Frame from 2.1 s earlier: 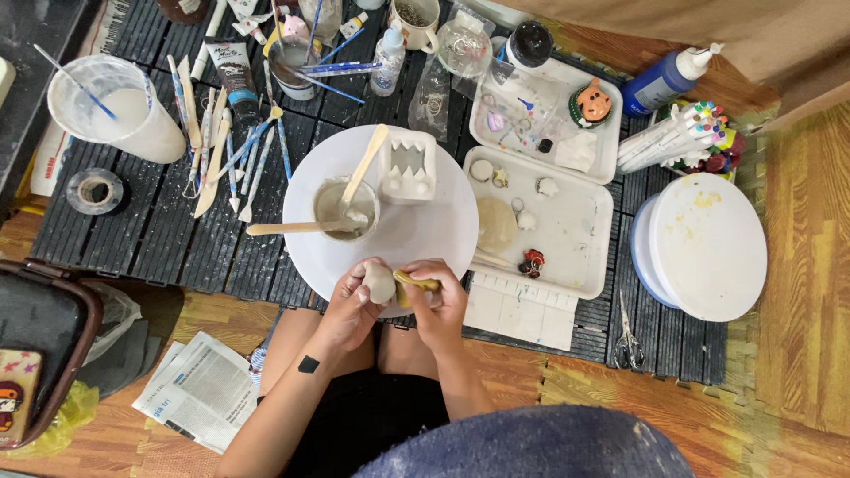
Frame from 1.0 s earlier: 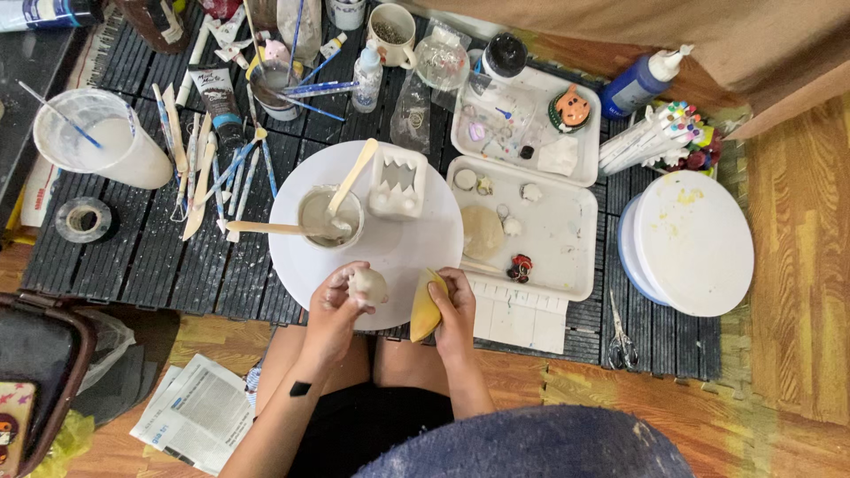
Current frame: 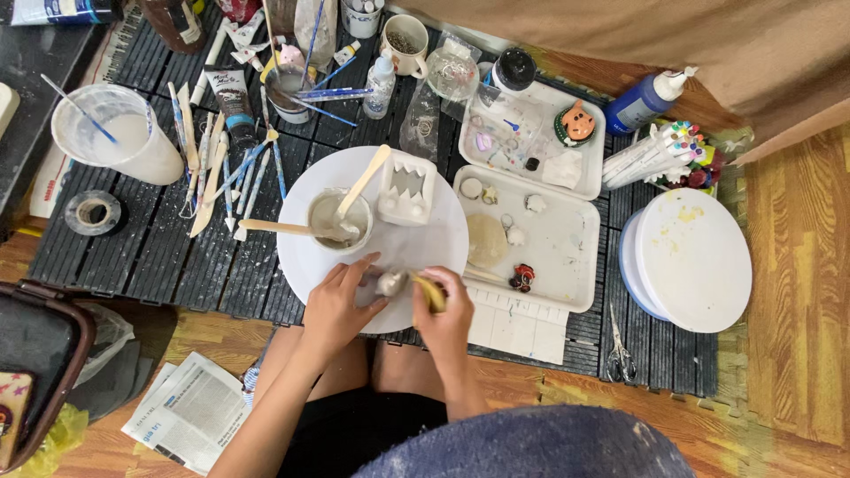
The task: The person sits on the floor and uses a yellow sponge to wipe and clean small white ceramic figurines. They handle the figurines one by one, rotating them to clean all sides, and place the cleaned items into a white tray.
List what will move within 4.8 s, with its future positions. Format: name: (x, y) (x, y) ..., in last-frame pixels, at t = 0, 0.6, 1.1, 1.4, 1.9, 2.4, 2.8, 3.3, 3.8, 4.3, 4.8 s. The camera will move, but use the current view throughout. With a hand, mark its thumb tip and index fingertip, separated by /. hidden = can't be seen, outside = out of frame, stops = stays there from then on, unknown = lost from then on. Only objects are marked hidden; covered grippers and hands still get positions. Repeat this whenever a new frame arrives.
yellow sponge: (430, 292) (421, 306) (424, 315) (429, 315) (440, 325) (410, 309) (417, 298) (421, 302) (422, 302) (406, 315) (407, 319)
left hand: (385, 303)/(374, 254) (390, 301)/(379, 275) (397, 306)/(386, 283) (397, 305)/(386, 282) (367, 298)/(365, 257) (380, 307)/(361, 282) (384, 309)/(381, 271) (383, 310)/(386, 267) (382, 310)/(386, 268) (379, 306)/(383, 268) (385, 303)/(382, 269)
right hand: (417, 285)/(427, 272) (410, 296)/(418, 282) (412, 305)/(420, 291) (412, 303)/(421, 292) (433, 315)/(458, 287) (402, 294)/(407, 284) (405, 286)/(409, 273) (411, 289)/(411, 277) (415, 290)/(416, 279) (402, 293)/(405, 285) (403, 297)/(406, 289)

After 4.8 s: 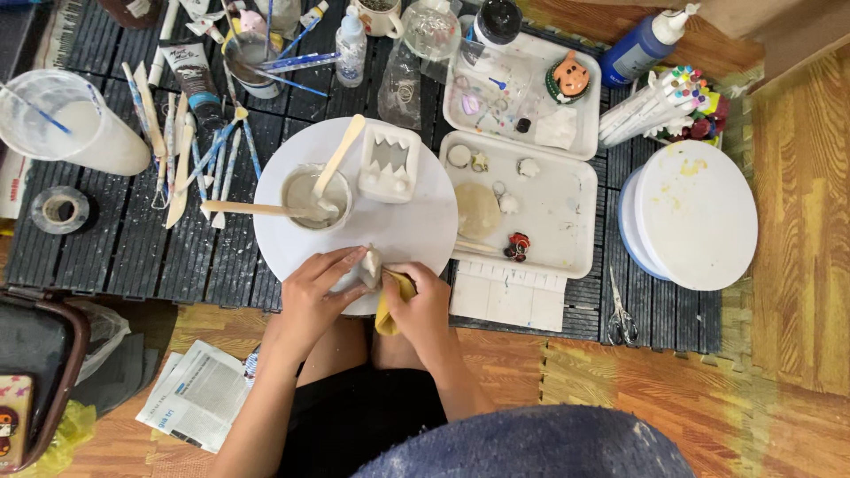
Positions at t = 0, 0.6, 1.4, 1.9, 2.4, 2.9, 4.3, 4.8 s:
small white clay figurine: (371, 267) (348, 260) (344, 262) (354, 267) (354, 274) (356, 270) (386, 273) (403, 259)
yellow sponge: (393, 299) (426, 288) (436, 296) (423, 284) (405, 299) (401, 307) (415, 259) (398, 290)
left hand: (367, 284)/(360, 250) (342, 282)/(318, 240) (361, 281)/(356, 242) (372, 290)/(366, 246) (371, 297)/(360, 262) (374, 292)/(362, 253) (395, 297)/(381, 250) (403, 285)/(393, 240)
right hand: (387, 276)/(390, 267) (429, 267)/(424, 257) (458, 267)/(437, 252) (416, 277)/(427, 264) (385, 291)/(390, 289) (388, 298)/(394, 294) (409, 288)/(413, 265) (409, 282)/(425, 256)

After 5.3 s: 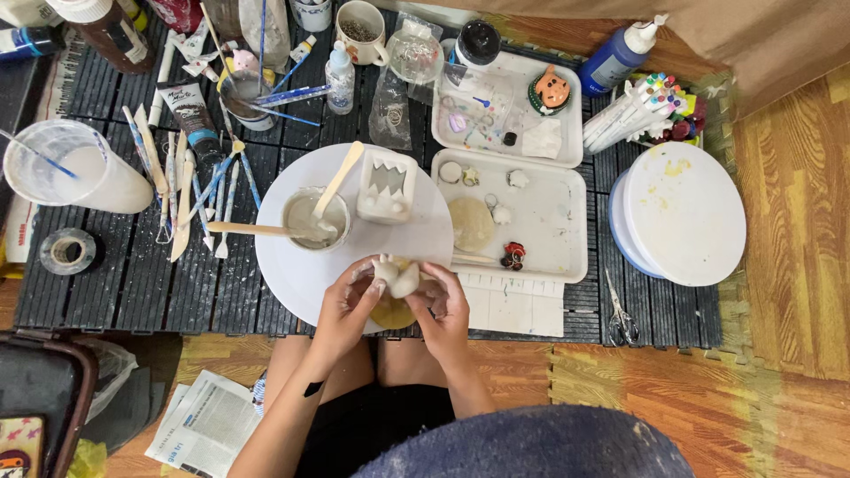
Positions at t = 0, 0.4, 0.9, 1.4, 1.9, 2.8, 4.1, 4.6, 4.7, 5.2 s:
small white clay figurine: (396, 276) (385, 274) (377, 269) (384, 276) (381, 281) (386, 291) (377, 281) (373, 275) (377, 274) (380, 275)
yellow sponge: (390, 309) (398, 301) (428, 288) (436, 285) (430, 287) (420, 299) (433, 288) (413, 300) (423, 291) (409, 302)
left hand: (380, 286)/(383, 260) (374, 293)/(373, 266) (354, 282)/(369, 263) (382, 299)/(373, 274) (380, 304)/(366, 284) (392, 314)/(369, 282) (385, 296)/(361, 281) (371, 298)/(357, 285) (369, 296)/(364, 287) (374, 297)/(376, 288)
right hand: (409, 298)/(424, 266) (382, 323)/(404, 265) (424, 283)/(431, 268) (428, 278)/(432, 272) (418, 283)/(416, 279) (409, 300)/(409, 270) (422, 284)/(439, 267) (398, 296)/(410, 283) (409, 287)/(420, 274) (394, 292)/(401, 278)

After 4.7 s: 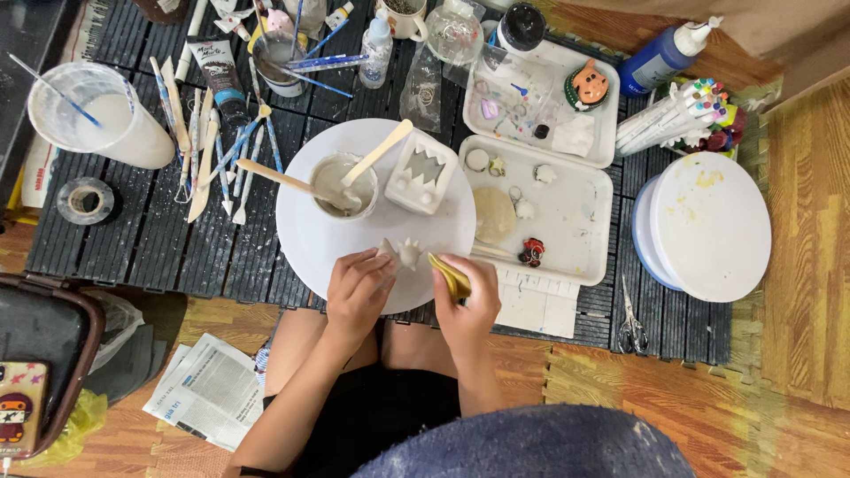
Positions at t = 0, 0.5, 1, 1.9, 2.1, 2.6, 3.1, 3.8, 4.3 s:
small white clay figurine: (401, 254) (405, 255) (404, 255) (407, 269) (411, 271) (410, 271) (403, 272) stops
yellow sponge: (450, 276) (434, 286) (437, 288) (437, 302) (456, 291) (463, 290) (469, 290) (454, 297) (451, 303)
left hand: (390, 274)/(388, 265) (395, 277)/(400, 268) (392, 279)/(401, 267) (410, 288)/(393, 268) (414, 293)/(397, 270) (411, 295)/(398, 268) (400, 295)/(387, 254) (402, 291)/(383, 249) (388, 283)/(391, 242)
right hand: (435, 270)/(448, 258) (418, 273)/(427, 260) (424, 278)/(439, 258) (439, 285)/(455, 271) (442, 281)/(455, 277) (425, 287)/(424, 286) (454, 280)/(460, 273) (427, 287)/(440, 286) (434, 295)/(446, 293)

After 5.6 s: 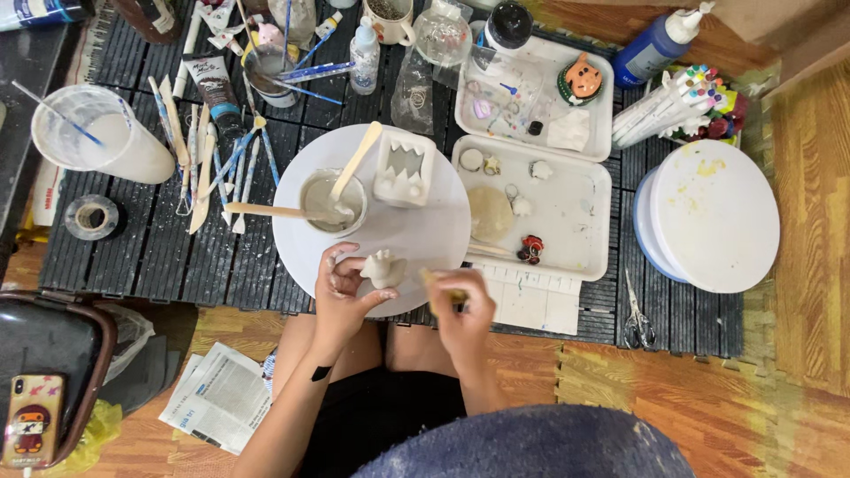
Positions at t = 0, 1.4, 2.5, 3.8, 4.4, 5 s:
small white clay figurine: (384, 270) (350, 277) (355, 281) (342, 261) (345, 262) (348, 275)
yellow sponge: (442, 289) (394, 283) (382, 286) (374, 282) (376, 284) (419, 279)
left hand: (393, 294)/(357, 248) (362, 286)/(324, 257) (365, 288)/(328, 260) (345, 282)/(325, 260) (349, 284)/(329, 260) (353, 297)/(329, 253)
right hand: (421, 282)/(430, 281) (383, 277)/(390, 264) (372, 280)/(377, 262) (356, 278)/(380, 266) (362, 281)/(382, 266) (427, 270)/(434, 240)

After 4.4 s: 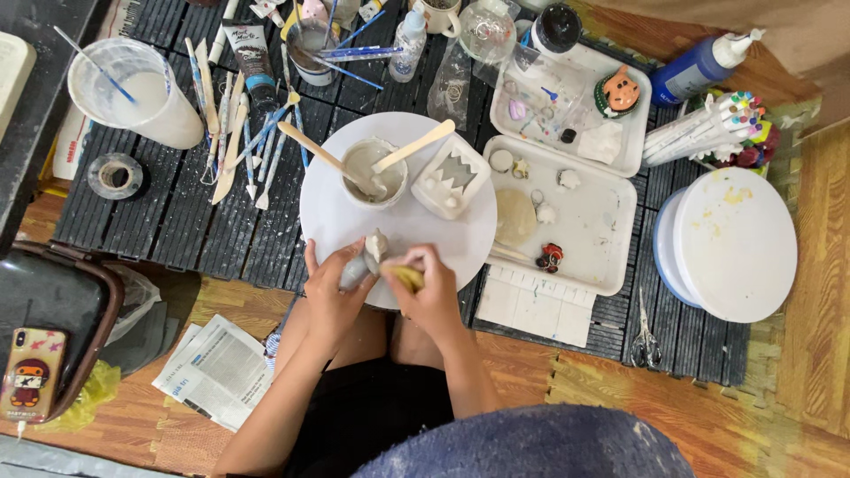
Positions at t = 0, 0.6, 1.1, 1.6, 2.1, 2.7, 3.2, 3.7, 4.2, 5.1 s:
small white clay figurine: (375, 251) (378, 264) (415, 261) (413, 261) (396, 267) (399, 278) (389, 280) (489, 274) (599, 232) (596, 184)
yellow sponge: (405, 276) (446, 275) (465, 278) (451, 279) (427, 273) (437, 278) (450, 278) (469, 273) stops
left hand: (375, 273)/(359, 248) (380, 286)/(362, 241) (419, 272)/(420, 244) (413, 272)/(418, 248) (410, 290)/(410, 263) (411, 301)/(410, 271) (408, 293)/(391, 253) (494, 290)/(485, 253) (489, 299)/(492, 261) (484, 310)/(490, 270)
right hand: (390, 272)/(411, 259) (454, 267)/(463, 238) (460, 272)/(465, 263) (449, 279)/(453, 275) (439, 279)/(436, 274) (441, 284)/(443, 282) (444, 270)/(470, 240) (498, 295)/(489, 262) (594, 246)/(608, 236) (591, 194)/(607, 175)

